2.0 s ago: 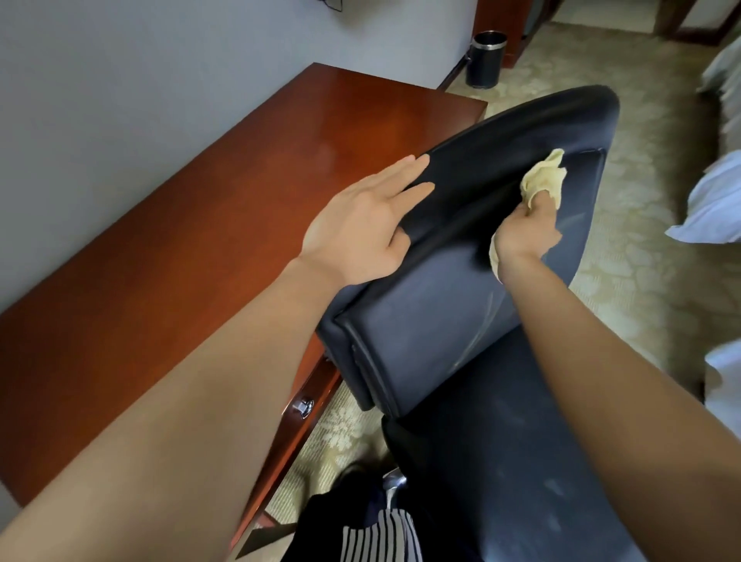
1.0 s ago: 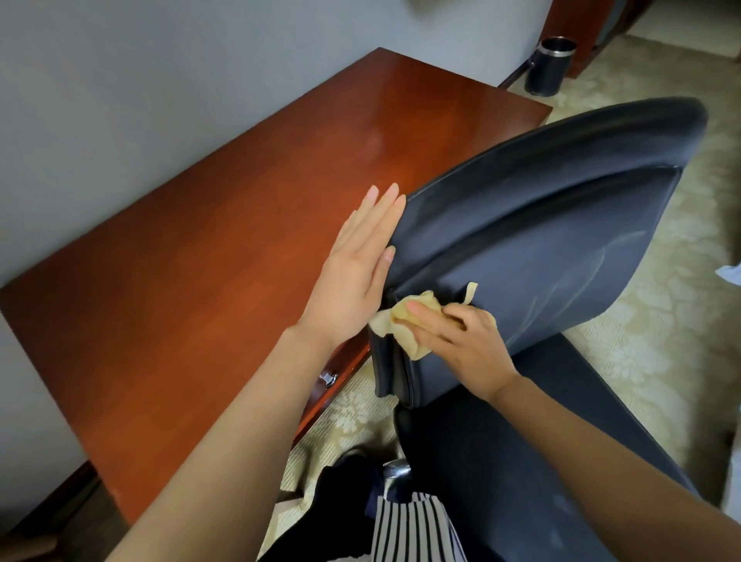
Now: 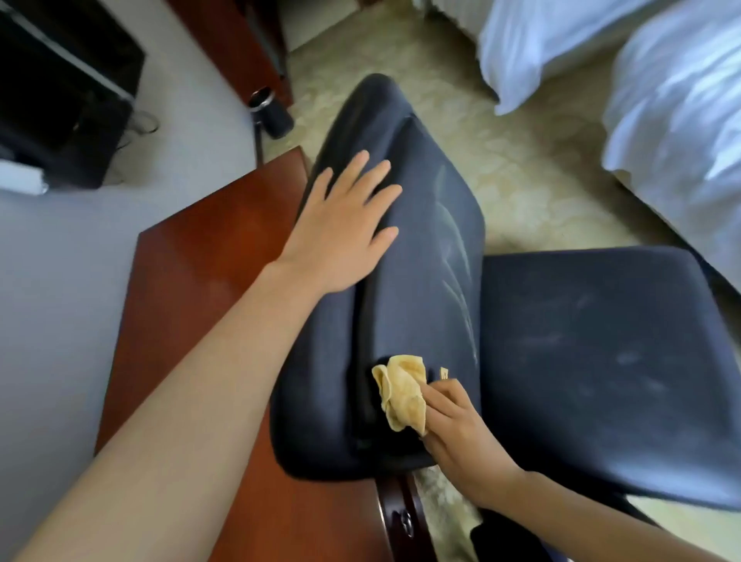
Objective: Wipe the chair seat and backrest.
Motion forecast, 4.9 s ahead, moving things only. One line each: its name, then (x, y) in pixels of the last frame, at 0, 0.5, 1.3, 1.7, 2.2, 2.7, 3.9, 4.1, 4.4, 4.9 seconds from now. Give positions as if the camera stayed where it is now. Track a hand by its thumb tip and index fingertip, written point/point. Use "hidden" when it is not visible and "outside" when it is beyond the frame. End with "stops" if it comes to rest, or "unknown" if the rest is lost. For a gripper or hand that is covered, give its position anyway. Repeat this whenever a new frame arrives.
yellow cleaning cloth: (402, 392) (433, 234) (446, 204) (439, 291) (446, 130) (422, 128) (405, 96) (406, 121) (427, 158) (445, 266)
left hand: (394, 219)/(396, 175) (391, 169)/(395, 132) (389, 162)/(392, 123) (393, 164)/(397, 124) (386, 144)/(403, 111) (377, 145)/(393, 110) (364, 121)/(376, 83) (370, 114)/(383, 77) (400, 94)/(410, 66) (462, 187)/(468, 151)
right hand: (423, 416)/(393, 404) (436, 260)/(425, 260) (440, 222)/(434, 231) (445, 312)/(431, 299) (449, 142)/(440, 145) (427, 151)/(413, 133) (402, 117)/(401, 124) (404, 143)/(399, 148) (426, 185)/(416, 169) (457, 282)/(442, 282)

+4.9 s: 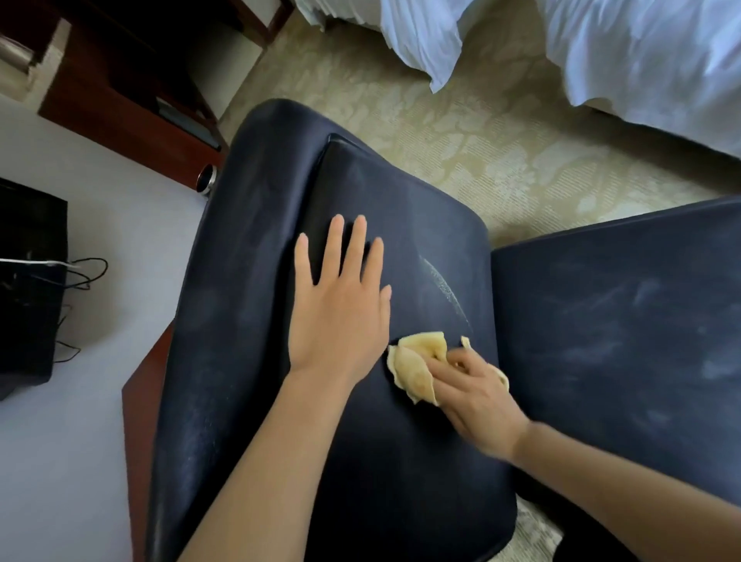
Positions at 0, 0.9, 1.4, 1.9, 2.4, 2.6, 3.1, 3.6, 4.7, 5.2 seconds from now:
yellow cleaning cloth: (417, 365) (435, 311) (441, 240) (457, 268) (479, 406) (477, 326) (463, 219) (486, 323) (489, 323) (500, 248)
left hand: (384, 280)/(371, 225) (379, 281)/(369, 235) (381, 281)/(375, 231) (378, 280)/(372, 231) (383, 278)/(375, 229) (387, 276)/(376, 231) (383, 273)/(371, 231) (386, 271)/(373, 228) (390, 261)/(380, 217) (387, 259)/(378, 216)
right hand: (440, 384)/(423, 386) (450, 344)/(438, 350) (453, 269)/(445, 271) (463, 301)/(455, 299) (483, 429)/(463, 406) (490, 358)/(472, 348) (463, 250)/(457, 252) (482, 338)/(479, 303) (488, 339)/(477, 325) (494, 226)/(486, 223)

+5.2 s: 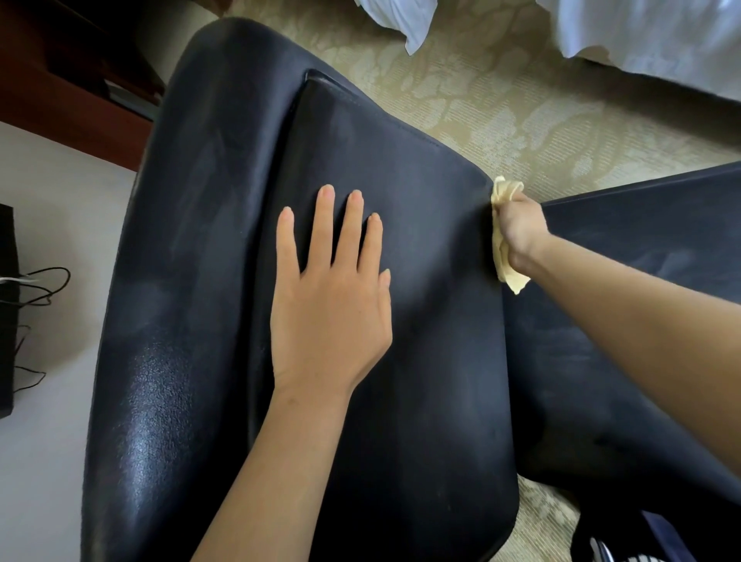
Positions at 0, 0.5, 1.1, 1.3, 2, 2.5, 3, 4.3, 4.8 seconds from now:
yellow cleaning cloth: (504, 226) (495, 287) (482, 227) (483, 271) (451, 189) (509, 257) (314, 91) (345, 87) (335, 69)
right hand: (497, 202)/(486, 198) (500, 310)/(489, 304) (484, 254)/(472, 256) (495, 300)/(488, 308) (468, 214)/(459, 222) (509, 263)/(494, 254) (347, 116)/(333, 132) (358, 103)/(347, 113) (369, 91)/(375, 101)

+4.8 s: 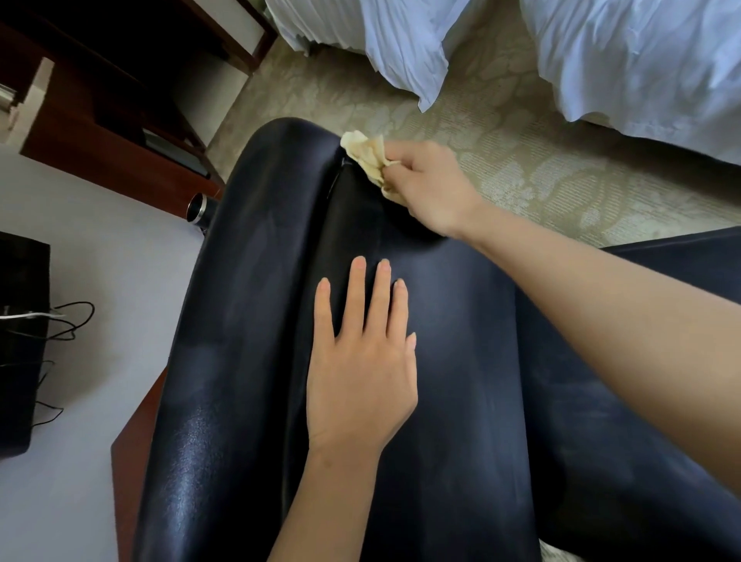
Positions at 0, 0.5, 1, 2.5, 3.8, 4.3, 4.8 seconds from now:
yellow cleaning cloth: (369, 159) (459, 202) (522, 323) (513, 235) (455, 503) (488, 389) (520, 541)
left hand: (403, 327)/(384, 279) (402, 330)/(385, 278) (404, 318)/(387, 278) (386, 517)/(381, 457) (391, 540)/(385, 477) (390, 534)/(383, 467) (386, 534)/(391, 471)
right hand: (398, 174)/(404, 186) (462, 194)/(475, 223) (518, 321)/(511, 320) (522, 272)/(503, 267) (461, 531)/(465, 557) (506, 424)/(494, 423) (530, 528)/(508, 507)

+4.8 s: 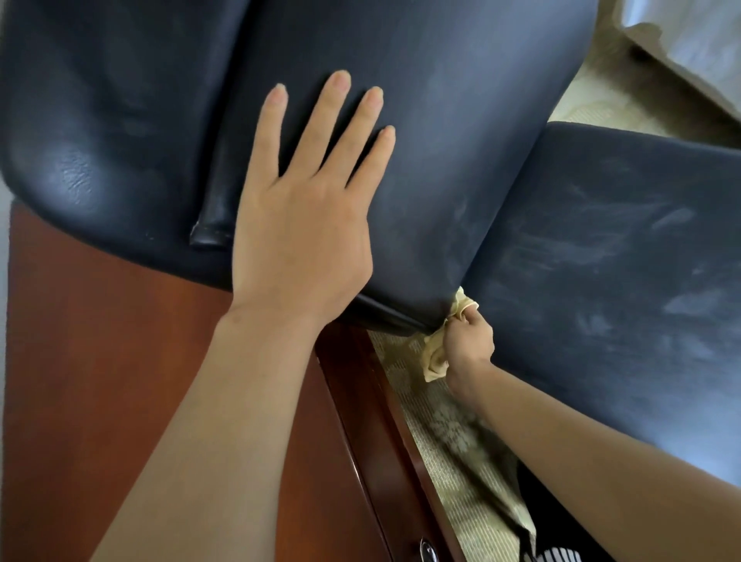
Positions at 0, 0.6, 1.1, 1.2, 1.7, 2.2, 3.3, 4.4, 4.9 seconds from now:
yellow cleaning cloth: (446, 334) (319, 33) (392, 231) (420, 260) (284, 195) (456, 294) (398, 182) (382, 62) (440, 3)
left hand: (353, 189)/(382, 113) (184, 131)/outside (207, 131)/outside (209, 130)/outside (226, 143)/outside (321, 169)/(48, 27) (320, 161)/(52, 52) (319, 205)/(69, 85) (311, 190)/(74, 77)
right hand: (459, 325)/(446, 305) (341, 113)/(309, 61) (394, 259)/(374, 279) (420, 280)/(407, 296) (298, 186)/(278, 208) (449, 323)/(434, 329) (405, 200)/(405, 187) (386, 84)/(377, 66) outside

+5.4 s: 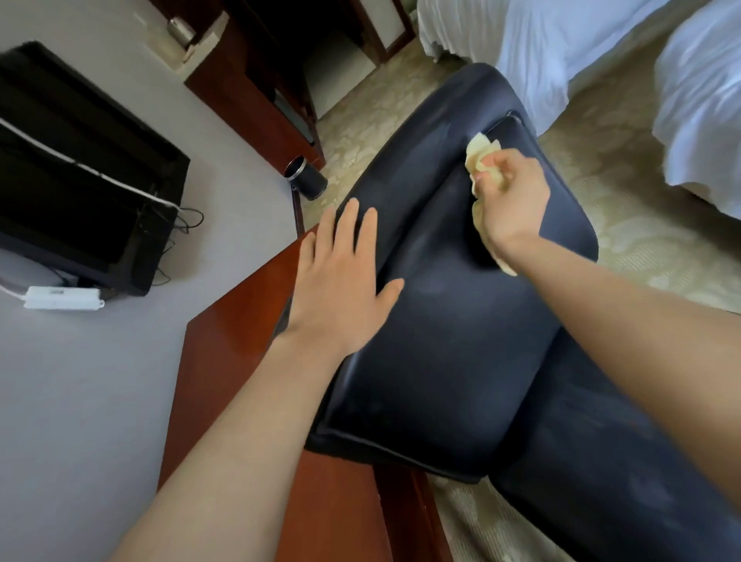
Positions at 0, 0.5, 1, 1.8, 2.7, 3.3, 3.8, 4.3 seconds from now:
yellow cleaning cloth: (483, 168) (478, 217) (486, 435) (582, 287) (585, 296) (550, 336) (497, 465) (490, 508)
left hand: (400, 265)/(368, 192) (412, 269)/(412, 209) (525, 335)/(533, 283) (556, 309)/(558, 273) (555, 313)/(565, 278) (558, 313)/(570, 279) (514, 409)/(529, 369) (411, 475)/(414, 418)
right hand: (488, 173)/(484, 162) (472, 242)/(468, 235) (480, 435)/(476, 433) (574, 292)/(571, 289) (583, 291)/(580, 295) (555, 318)/(541, 320) (505, 422)/(479, 425) (492, 463)/(481, 474)

